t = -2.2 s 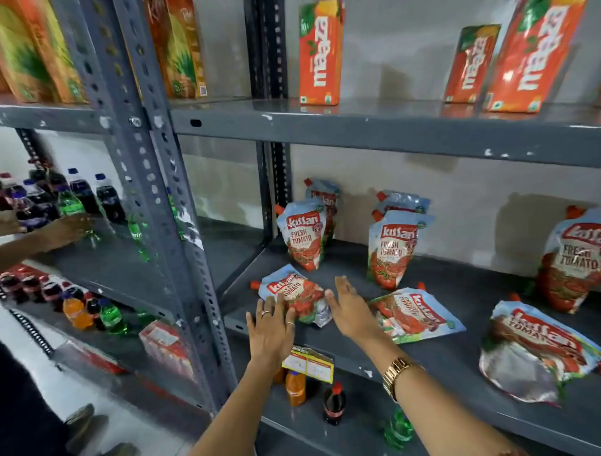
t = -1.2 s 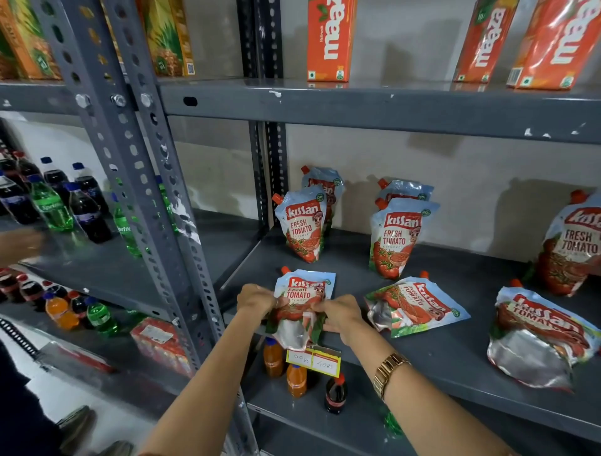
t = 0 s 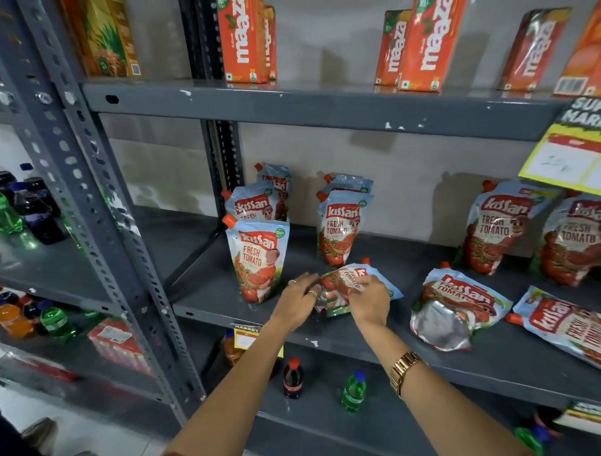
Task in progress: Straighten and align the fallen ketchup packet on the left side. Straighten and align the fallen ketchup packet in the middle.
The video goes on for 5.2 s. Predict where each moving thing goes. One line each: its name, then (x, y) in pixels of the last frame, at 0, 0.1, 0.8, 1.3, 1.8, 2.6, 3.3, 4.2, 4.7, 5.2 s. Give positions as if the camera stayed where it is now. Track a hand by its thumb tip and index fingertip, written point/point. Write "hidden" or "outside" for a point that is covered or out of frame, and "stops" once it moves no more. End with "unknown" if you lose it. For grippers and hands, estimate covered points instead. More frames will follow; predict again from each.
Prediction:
small Kissan ketchup pouch: (349, 286) (351, 286) (357, 276) (357, 275) stops
large Kissan ketchup pouch: (456, 307) (456, 307) (456, 307) (456, 307) (455, 309) (459, 319) (468, 286) stops
large Kissan ketchup pouch: (565, 325) (565, 325) (565, 325) (565, 325) (565, 325) (565, 325) (565, 325) (599, 342) outside outside
left hand: (317, 288)/(316, 276) (318, 290)/(321, 284) (337, 296)/(339, 283) (340, 282)/(332, 273) (406, 284)/(407, 279) (450, 323)/(427, 315) (433, 297)/(427, 282) (595, 348)/(578, 351) (576, 337)/(557, 337) (587, 299)/(577, 284)
right hand: (358, 289)/(359, 279) (359, 295)/(374, 288) (362, 289)/(375, 280) (414, 287)/(414, 272) (489, 321)/(489, 310) (480, 322)/(482, 318) (506, 301)/(509, 288) outside outside outside

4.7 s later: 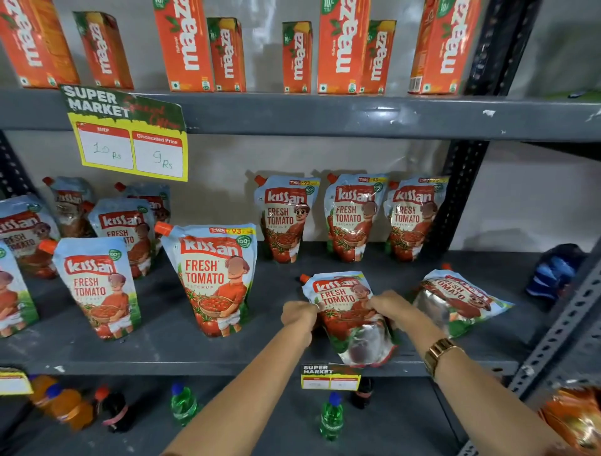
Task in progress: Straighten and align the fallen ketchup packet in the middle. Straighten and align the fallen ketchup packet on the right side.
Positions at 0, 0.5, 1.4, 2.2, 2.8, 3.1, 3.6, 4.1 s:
large Kissan ketchup pouch: (349, 316) (345, 272) (339, 272) stops
large Kissan ketchup pouch: (456, 301) (456, 301) (448, 306) (438, 317) (447, 279) (459, 278) (453, 277) (447, 279)
left hand: (324, 306)/(316, 309) (317, 271)/(313, 260) (395, 270)/(392, 270) (442, 314)/(433, 311) (435, 286)/(437, 279) (448, 287)/(447, 279) (460, 298)/(440, 281) (446, 302)/(424, 288)
right hand: (361, 306)/(367, 309) (368, 276)/(371, 274) (487, 321)/(487, 319) (467, 303)/(462, 309) (486, 271)/(483, 263) (500, 278)/(502, 270) (492, 283)/(460, 289) (473, 301)/(466, 296)

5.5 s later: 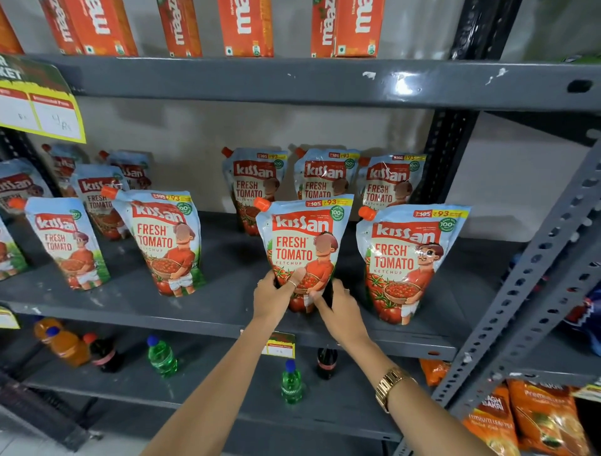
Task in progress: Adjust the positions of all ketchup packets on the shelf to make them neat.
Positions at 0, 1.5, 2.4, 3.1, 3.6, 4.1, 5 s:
small Kissan ketchup pouch: (8, 254) (8, 254) (8, 254) (8, 254) (8, 254) (8, 254) outside
small Kissan ketchup pouch: (68, 243) (68, 243) (68, 243) (88, 244) (77, 242) (59, 239) (77, 242)
large Kissan ketchup pouch: (163, 242) (181, 241) (215, 252) stops
large Kissan ketchup pouch: (302, 252) (326, 261) (326, 261) (326, 261) (326, 261) (326, 261) hidden
left hand: (302, 270)/(292, 270) (190, 256)/(178, 257) (148, 258)/(150, 266) (77, 262)/(74, 257) (51, 258)/(51, 255) outside/(6, 260) outside
right hand: (312, 292)/(322, 285) (201, 270)/(200, 280) (204, 279)/(208, 274) (97, 279)/(124, 267) (65, 268)/(88, 267) (34, 253)/(52, 238) outside/(13, 259)

